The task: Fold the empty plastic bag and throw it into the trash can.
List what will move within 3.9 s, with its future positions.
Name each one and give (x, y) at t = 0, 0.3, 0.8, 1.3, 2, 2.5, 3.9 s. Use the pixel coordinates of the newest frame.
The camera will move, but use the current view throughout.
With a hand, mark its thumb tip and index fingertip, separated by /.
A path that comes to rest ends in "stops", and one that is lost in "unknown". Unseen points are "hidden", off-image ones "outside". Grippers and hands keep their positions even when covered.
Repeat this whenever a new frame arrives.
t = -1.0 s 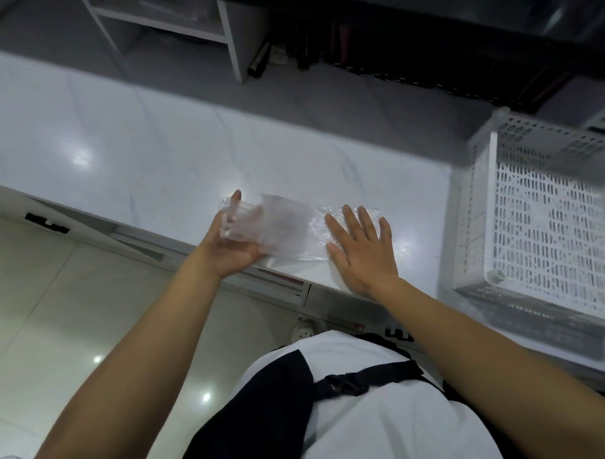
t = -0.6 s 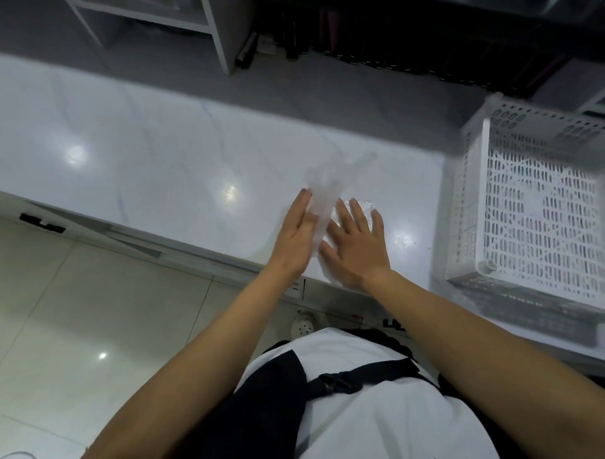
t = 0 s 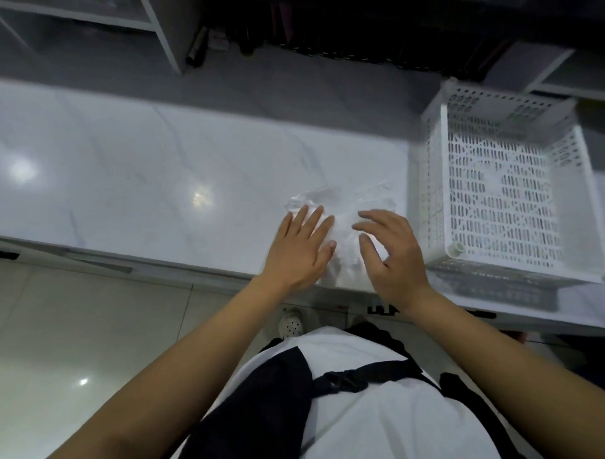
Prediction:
clear plastic bag: (344, 227) (339, 229) (337, 230) (377, 306) outside outside (532, 317)
left hand: (330, 239)/(328, 214) (312, 235)/(320, 219) (314, 227)/(310, 222) (360, 286)/(384, 267) outside outside (526, 337)/(527, 329)
right hand: (365, 236)/(356, 226) (335, 220)/(338, 195) (335, 223)/(339, 197) (413, 305)/(416, 242) outside outside (546, 353)/(555, 339)

